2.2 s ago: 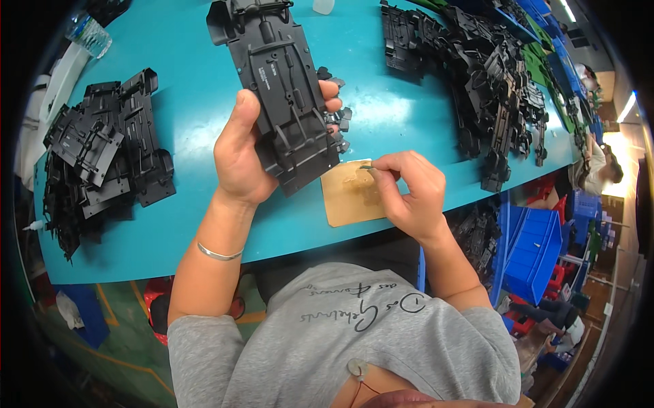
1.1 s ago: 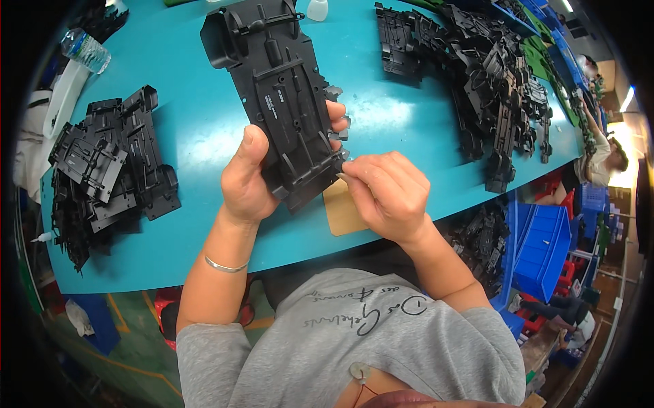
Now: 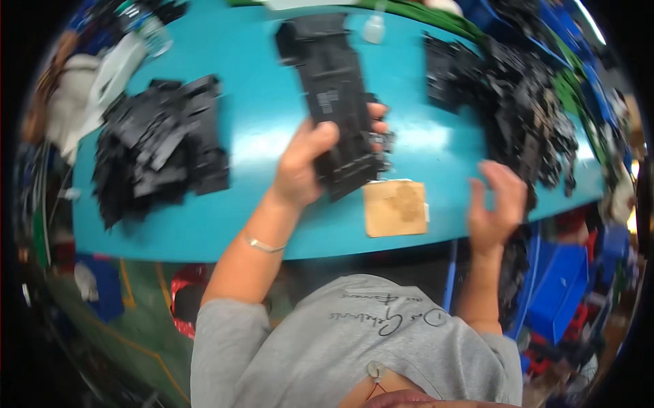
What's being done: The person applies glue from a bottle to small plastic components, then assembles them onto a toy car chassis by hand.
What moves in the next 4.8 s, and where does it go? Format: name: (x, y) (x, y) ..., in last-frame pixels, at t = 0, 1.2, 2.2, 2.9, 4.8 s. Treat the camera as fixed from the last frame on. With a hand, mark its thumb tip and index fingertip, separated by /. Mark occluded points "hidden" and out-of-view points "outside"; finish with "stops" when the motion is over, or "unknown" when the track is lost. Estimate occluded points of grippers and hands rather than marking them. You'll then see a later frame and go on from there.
black toy car chassis: (333, 104) (185, 120) stops
black toy car chassis: hidden (374, 61) (301, 82) (314, 98) (334, 100)
small black plastic component: hidden hidden (418, 149) (399, 198) (438, 170)
left hand: (328, 119)/(370, 104) (317, 121)/(301, 65) (305, 85)/(328, 65) (318, 94)/(343, 70) (313, 89)/(335, 98)
right hand: (477, 178)/(486, 166) (393, 171)/(412, 100) (422, 143)/(420, 140) (413, 203)/(408, 197) (443, 165)/(445, 164)

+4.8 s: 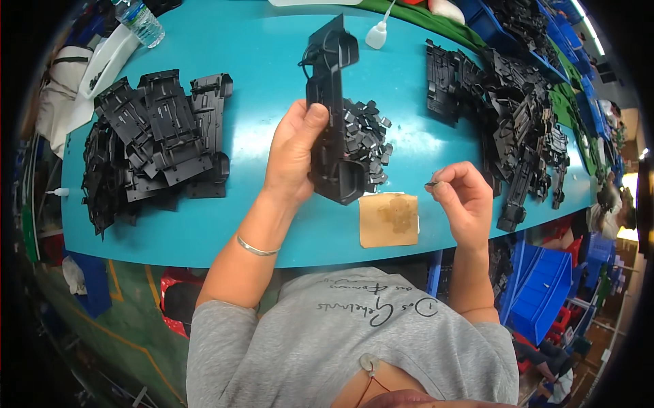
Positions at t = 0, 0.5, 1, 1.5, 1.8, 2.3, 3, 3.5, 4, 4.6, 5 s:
black toy car chassis: (330, 112) (388, 162) (369, 209) (320, 110) (333, 113) (335, 113) (307, 95) (316, 102) (322, 107) (323, 106) (335, 112)
small black plastic component: (430, 186) (416, 60) (378, 91) (410, 168) (357, 197) (351, 199) hidden hidden hidden hidden hidden
small black plastic component: hidden hidden hidden hidden hidden hidden hidden (403, 133) (385, 217) (394, 210) (387, 183)
left hand: (310, 101)/(331, 109) (377, 171)/(381, 149) (400, 217)/(401, 161) (281, 103)/(346, 87) (314, 111)/(364, 100) (321, 118)/(362, 99) (285, 103)/(339, 90) (289, 102)/(348, 97) (295, 99)/(355, 99) (288, 99)/(356, 96) (306, 123)/(373, 112)
right hand: (435, 181)/(438, 180) (423, 61)/(423, 64) (382, 87)/(377, 95) (411, 161)/(411, 158) (362, 197)/(368, 190) (360, 199)/(364, 193) (394, 138)/(394, 126) (404, 143)/(405, 137) (396, 218)/(396, 215) (404, 212)/(404, 208) (399, 189)/(402, 184)

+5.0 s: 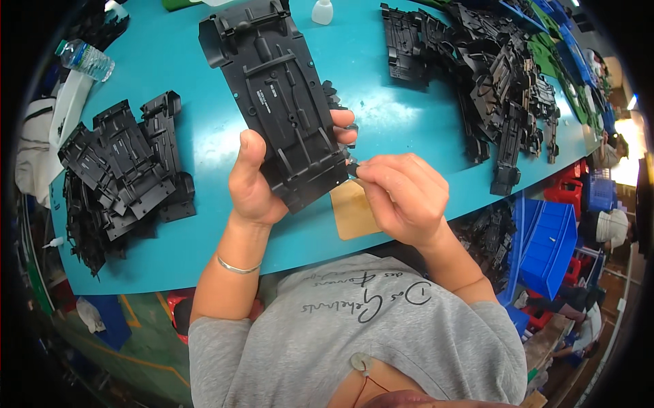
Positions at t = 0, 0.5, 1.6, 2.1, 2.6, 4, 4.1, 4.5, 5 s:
black toy car chassis: (280, 104) (282, 104) (282, 102) (195, 111) (132, 149) stops
black toy car chassis: (404, 47) (404, 47) (404, 47) (404, 47) (405, 31) (256, 93) (258, 93) (261, 91) (272, 95)
small black plastic component: hidden hidden hidden hidden hidden (349, 113) (350, 114) (379, 173) (365, 198)
left hand: (237, 129)/(323, 94) (237, 137)/(333, 105) (252, 151)/(341, 109) (183, 108)/(193, 108) (87, 185)/(64, 168) (258, 98)/(271, 65) (257, 97)/(276, 67) (260, 104)/(278, 67) (274, 111)/(290, 72)
right hand: (369, 173)/(369, 169) (364, 170)/(361, 167) (361, 173)/(361, 169) (398, 77)/(400, 42) (422, 51)/(417, 30) (353, 116)/(357, 108) (355, 117)/(359, 110) (386, 178)/(380, 167) (376, 198)/(371, 195)

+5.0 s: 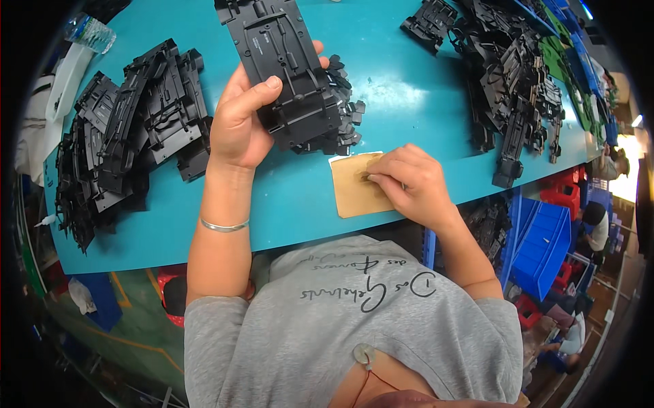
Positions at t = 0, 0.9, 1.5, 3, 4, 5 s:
black toy car chassis: (279, 61) (293, 76) (292, 72) (303, 73) (265, 59) (279, 65)
small black plastic component: (367, 176) (398, 153) (370, 172) (327, 164) hidden hidden
small black plastic component: hidden hidden hidden hidden (375, 108) (367, 181)
left hand: (280, 76)/(299, 40) (258, 57)/(307, 41) (245, 49)/(313, 39) (282, 66)/(339, 56) (235, 56)/(299, 35) unknown
right hand: (378, 177)/(374, 174) (404, 148)/(403, 156) (382, 173)/(380, 166) (346, 164)/(337, 157) (377, 111)/(382, 109) (381, 182)/(374, 179)

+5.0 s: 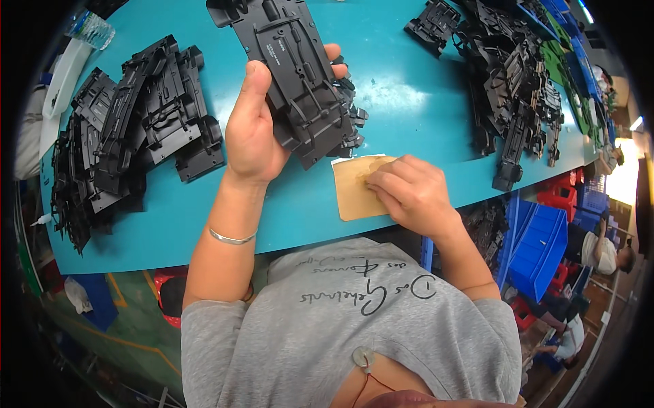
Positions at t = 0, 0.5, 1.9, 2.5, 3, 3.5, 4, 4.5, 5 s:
black toy car chassis: (287, 67) (293, 69) (302, 77) (302, 73) (304, 77) (302, 79) (304, 79) (308, 77) (312, 76)
small black plastic component: (368, 184) (369, 178) (394, 138) (374, 170) (379, 172) (401, 150) (384, 157) (365, 148) hidden
right hand: (382, 185)/(375, 182) (378, 180)/(377, 175) (402, 133)/(399, 138) (385, 170)/(385, 165) (390, 173)/(388, 168) (406, 146)/(405, 148) (392, 160)/(394, 156) (377, 154)/(379, 149) unknown

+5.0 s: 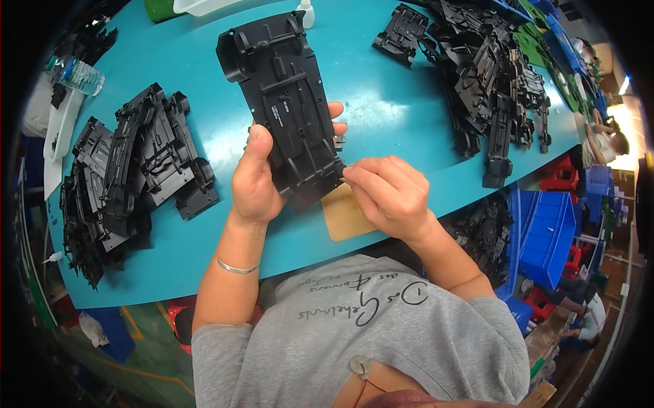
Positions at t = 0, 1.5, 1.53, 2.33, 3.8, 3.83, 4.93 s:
black toy car chassis: (286, 110) (81, 182) (80, 189) (101, 177) stops
black toy car chassis: (499, 141) (499, 141) (499, 141) (324, 102) (265, 124) (264, 124) (274, 119)
small black plastic component: hidden hidden hidden hidden (354, 202) (354, 200) (367, 191)
left hand: (249, 119)/(315, 94) (67, 168)/(58, 151) (68, 177)/(58, 162) (329, 130)/(335, 82) (209, 108)/(280, 84) (209, 109)/(280, 84) (220, 106)/(295, 90)

